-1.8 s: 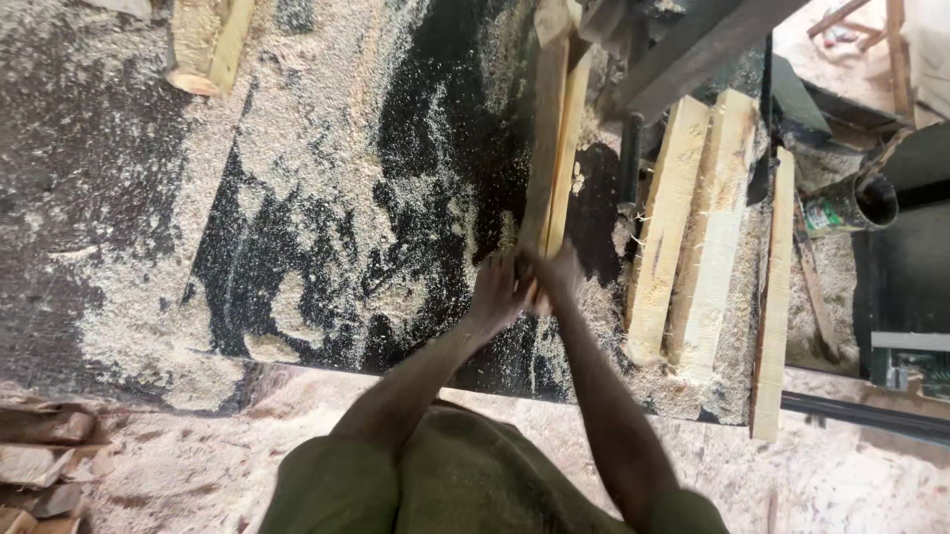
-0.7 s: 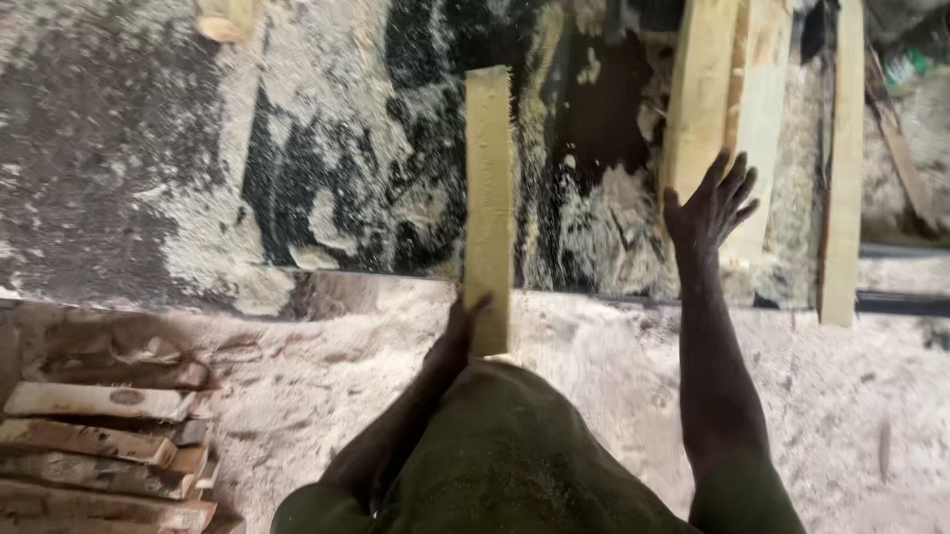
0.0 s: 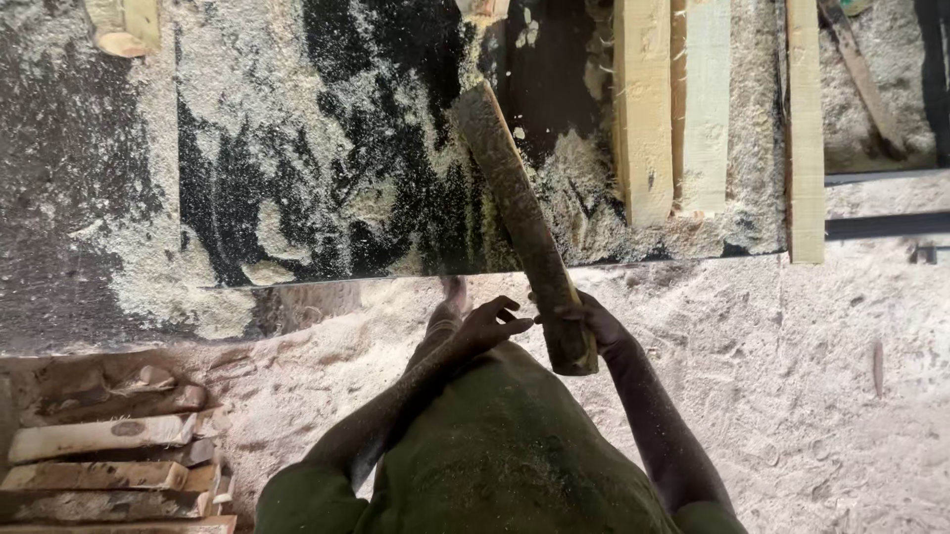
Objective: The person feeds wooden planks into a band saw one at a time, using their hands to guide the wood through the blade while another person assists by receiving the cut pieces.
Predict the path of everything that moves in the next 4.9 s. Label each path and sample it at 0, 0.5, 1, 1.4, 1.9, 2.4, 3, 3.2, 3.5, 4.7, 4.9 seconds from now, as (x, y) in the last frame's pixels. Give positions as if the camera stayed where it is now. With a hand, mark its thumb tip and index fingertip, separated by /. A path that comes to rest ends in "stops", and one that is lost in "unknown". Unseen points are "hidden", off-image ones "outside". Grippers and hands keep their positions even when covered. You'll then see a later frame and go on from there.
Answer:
wood slab with dark bark: (527, 230) (443, 138) outside hidden hidden hidden hidden hidden hidden hidden hidden
whitish sawn plank: hidden hidden (511, 5) outside (522, 8) (509, 43) (513, 75) (506, 125) (504, 210) (667, 45) (731, 45)
curved wood slab with green bark: (482, 9) (482, 9) (482, 9) outside outside (486, 45) (487, 81) (482, 130) (467, 219) outside outside
left hand: (528, 325)/(517, 308) (462, 230)/(445, 223) (466, 64)/(429, 40) (529, 47)/(496, 39) (531, 88)/(502, 74) (521, 148)/(490, 130) (524, 185)/(489, 163) (522, 260)/(479, 225) (507, 308)/(477, 285) (376, 223)/(336, 204) (391, 219)/(353, 192)
right hand: (557, 311)/(540, 289) (498, 227)/(503, 205) (506, 123)/(543, 90) (505, 83)/(539, 59) (516, 120)/(545, 106) (521, 162)/(512, 181) (503, 218)/(530, 205) (506, 290)/(546, 248) (529, 330)/(543, 306) (630, 210)/(670, 190) (683, 177)/(731, 147)

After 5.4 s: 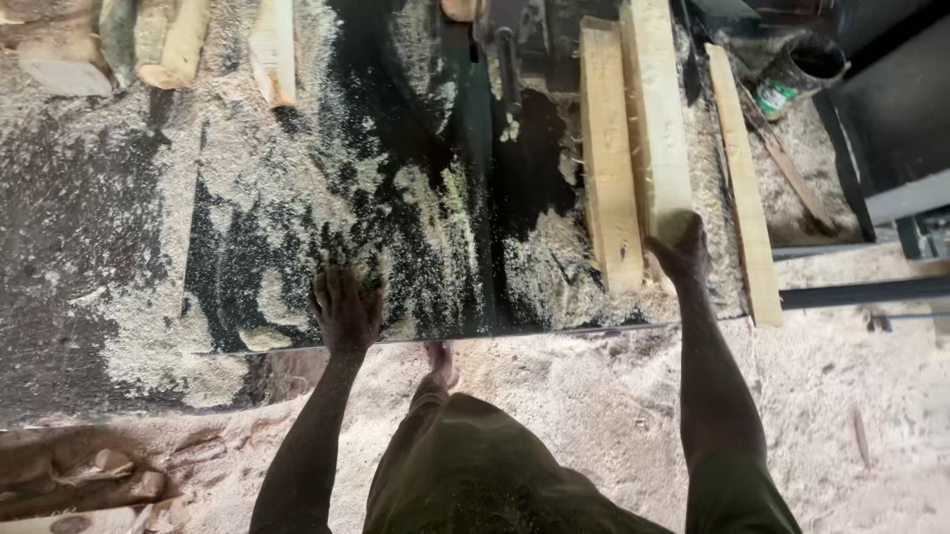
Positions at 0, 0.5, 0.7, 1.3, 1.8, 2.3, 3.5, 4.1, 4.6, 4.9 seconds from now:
whitish sawn plank: (659, 119) (662, 149) stops
sawn plank with dark mottling: hidden hidden hidden hidden (506, 59) (499, 85) (491, 108) (480, 111) (532, 270) (551, 275)
reddish-orange wood slab with bark: (460, 9) (460, 9) (460, 9) (460, 9) (460, 9) (444, 27) (443, 99) (434, 130) (462, 251) (460, 205)
left hand: (378, 289)/(342, 265) (386, 271)/(347, 250) (387, 271)/(351, 254) (400, 303)/(372, 278) (403, 309)/(369, 290) (509, 182)/(459, 149) (488, 221)/(449, 194) (510, 273)/(454, 246) (499, 354)/(487, 347) (480, 307)/(473, 308)
right hand: (641, 240)/(684, 212) (526, 302)/(547, 261) (523, 302)/(543, 270) (526, 316)/(543, 284) (539, 326)/(557, 291) (490, 157)/(515, 140) (463, 191)/(512, 173) (453, 226)/(504, 203) (559, 348)/(566, 338) (550, 385)/(596, 346)

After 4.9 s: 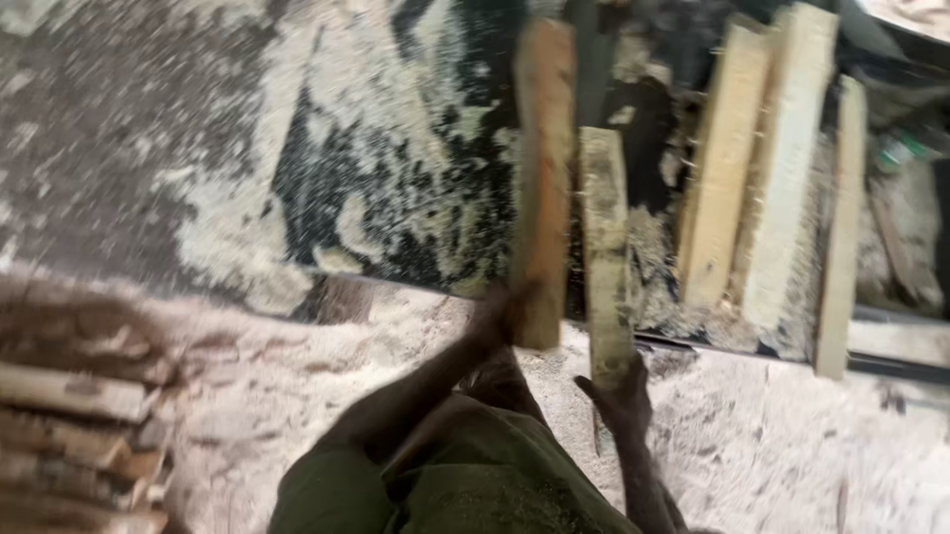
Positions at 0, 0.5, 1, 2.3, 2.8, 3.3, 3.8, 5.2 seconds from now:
curved wood slab with green bark: outside outside outside (576, 93) (579, 202) (765, 249) (801, 213) (815, 190)
sawn plank with dark mottling: (607, 274) (703, 201) (721, 187) stops
reddish-orange wood slab with bark: (543, 185) (455, 21) (455, 21) (455, 21) (455, 21) (455, 21) (455, 21) (575, 81)
left hand: (531, 289)/(519, 288) (430, 205)/(396, 174) (411, 242)/(386, 231) (409, 270)/(376, 250) (423, 241)/(386, 218) (422, 231)/(387, 210) (416, 233)/(385, 216) (406, 270)/(372, 244)
right hand: (580, 379)/(631, 353) (652, 299)/(695, 291) (577, 226)/(610, 194) (565, 147)/(602, 150) (563, 273)/(584, 270) (737, 323)/(720, 326) (737, 291)/(784, 268) (568, 136)/(612, 128)

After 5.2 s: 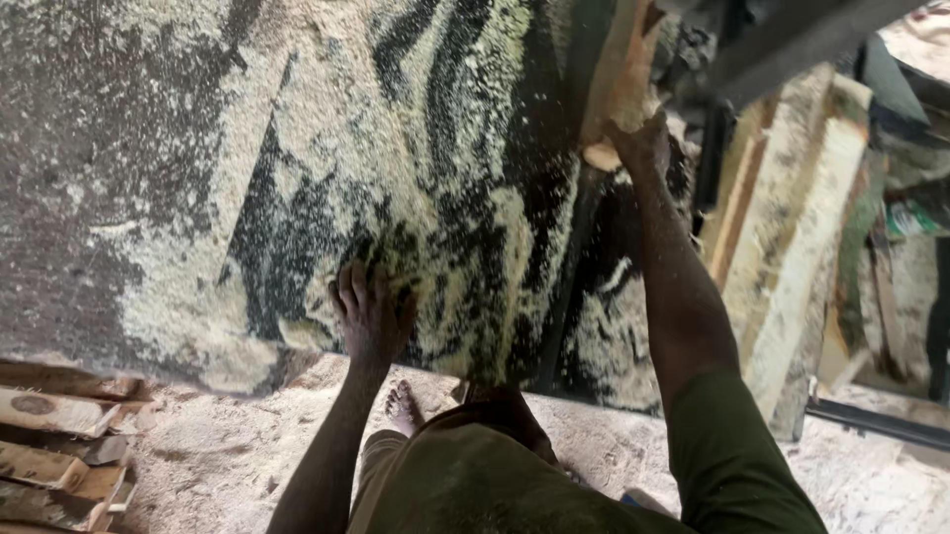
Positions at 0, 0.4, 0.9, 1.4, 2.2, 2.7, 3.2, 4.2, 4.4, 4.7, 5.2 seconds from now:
reddish-orange wood slab with bark: (620, 74) (614, 76) (605, 102) (591, 141) (532, 286) (512, 150) (486, 36) stops
wide pale sawn plank: (649, 74) (635, 66) (627, 97) (619, 142) (580, 304) (607, 332) (873, 254) (803, 253) stops
long yellow sawn plank: hidden hidden hidden hidden hidden hidden hidden (628, 112) (639, 87) (626, 81) (630, 78)
yellowish wood slab with grey-brown bark: hidden hidden hidden hidden hidden hidden (691, 16) (691, 16) (629, 56) (614, 34) (610, 62)
left hand: (413, 293)/(375, 265) (414, 297)/(374, 270) (420, 290)/(380, 263) (421, 268)/(379, 240) (537, 378)/(522, 351) (486, 182)/(436, 156) (441, 251)/(411, 221) (579, 222)/(545, 172) (635, 156)/(593, 106) (611, 141)/(575, 89) (602, 168)/(573, 119)
right hand: (600, 128)/(649, 118) (590, 106)/(650, 98) (580, 148)/(631, 144) (559, 202)/(609, 198) (586, 376)/(585, 363) (567, 380)/(623, 348) (738, 269)/(792, 252) (574, 207)/(642, 172) (574, 179)/(618, 151) (555, 183)/(610, 160) (559, 207)/(606, 186)

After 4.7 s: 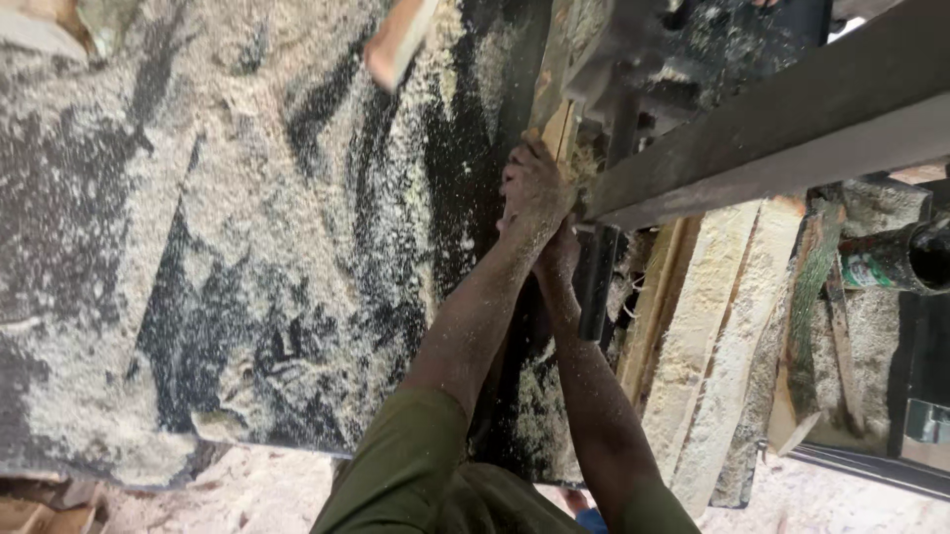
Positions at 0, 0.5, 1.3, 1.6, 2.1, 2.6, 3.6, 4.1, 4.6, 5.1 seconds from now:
reddish-orange wood slab with bark: (401, 37) (401, 37) (401, 37) (401, 37) (401, 37) (401, 37) (401, 37) (401, 37) (586, 127) (582, 151)
long yellow sawn plank: (573, 126) (576, 126) (575, 138) (578, 155) (553, 271) (553, 354) (784, 286) (787, 332) stops
yellowish wood slab with grey-brown bark: (552, 89) (548, 118) (538, 155) (538, 183) (505, 334) (486, 321) (600, 139) stops
sawn plank with orange edge: hidden hidden hidden hidden hidden hidden hidden (603, 112) (605, 120) (605, 144)
left hand: (564, 182)/(525, 135) (556, 212)/(523, 166) (549, 269)/(510, 225) (547, 290)/(509, 245) (530, 408)/(503, 376) (489, 348)/(492, 348) (387, 330)/(346, 303) (371, 341)/(333, 316) (370, 382)/(329, 353) (376, 376)/(336, 348)
right hand: (512, 226)/(565, 200) (518, 249)/(563, 226) (517, 296)/(555, 274) (509, 316)/(554, 291) (497, 435)/(535, 403) (540, 483)/(565, 441) (712, 395)/(759, 373) (576, 229)/(626, 192) (567, 161)/(592, 158) (563, 204)/(593, 201)

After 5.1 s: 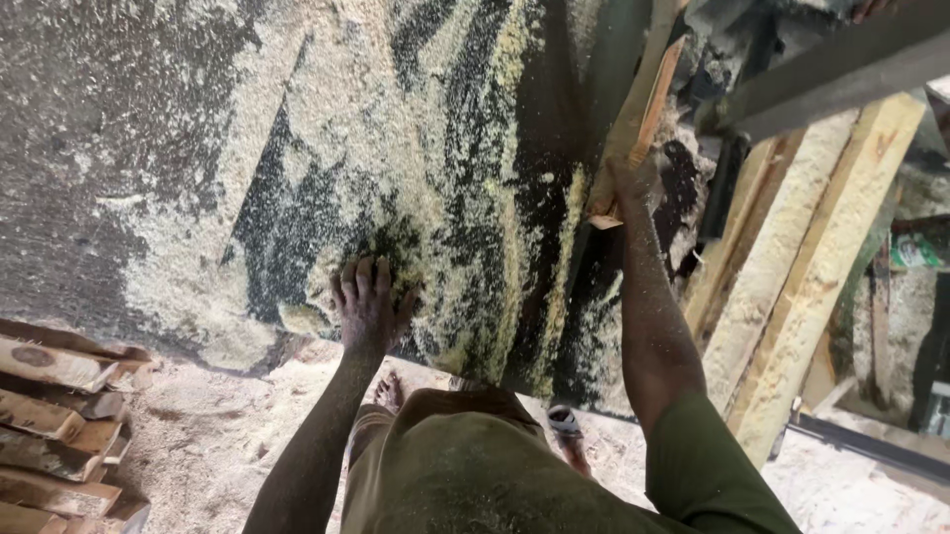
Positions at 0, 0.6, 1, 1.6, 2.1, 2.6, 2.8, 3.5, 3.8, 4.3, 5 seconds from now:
reddish-orange wood slab with bark: (635, 107) (619, 128) (584, 218) (563, 350) (802, 298) (851, 238) (853, 216) (856, 266) stops
yellowish wood slab with grey-brown bark: (688, 62) (688, 62) (688, 62) (688, 62) (688, 62) (688, 62) (688, 62) (688, 62) outside outside (632, 59)
sawn plank with orange edge: (659, 101) (649, 116) (621, 209) (591, 355) (808, 316) (834, 243) (826, 226) (824, 250) stops
left hand: (414, 293)/(379, 261) (421, 259)/(386, 229) (424, 238)/(387, 204) (568, 372)/(562, 347) (793, 315)/(775, 263) (442, 380)/(428, 357) (384, 410)/(356, 393) (573, 199)/(549, 166) (660, 123)/(625, 68) (642, 122)/(608, 73) (602, 194)/(580, 140)
right hand: (606, 160)/(633, 162) (589, 206)/(619, 206) (552, 314)/(562, 297) (551, 462)/(581, 427) (704, 382)/(763, 360) (751, 315)/(838, 298) (720, 304)/(818, 297) (587, 180)/(651, 150) (593, 145)/(640, 121) (587, 152)/(621, 138) (738, 291)/(687, 270)

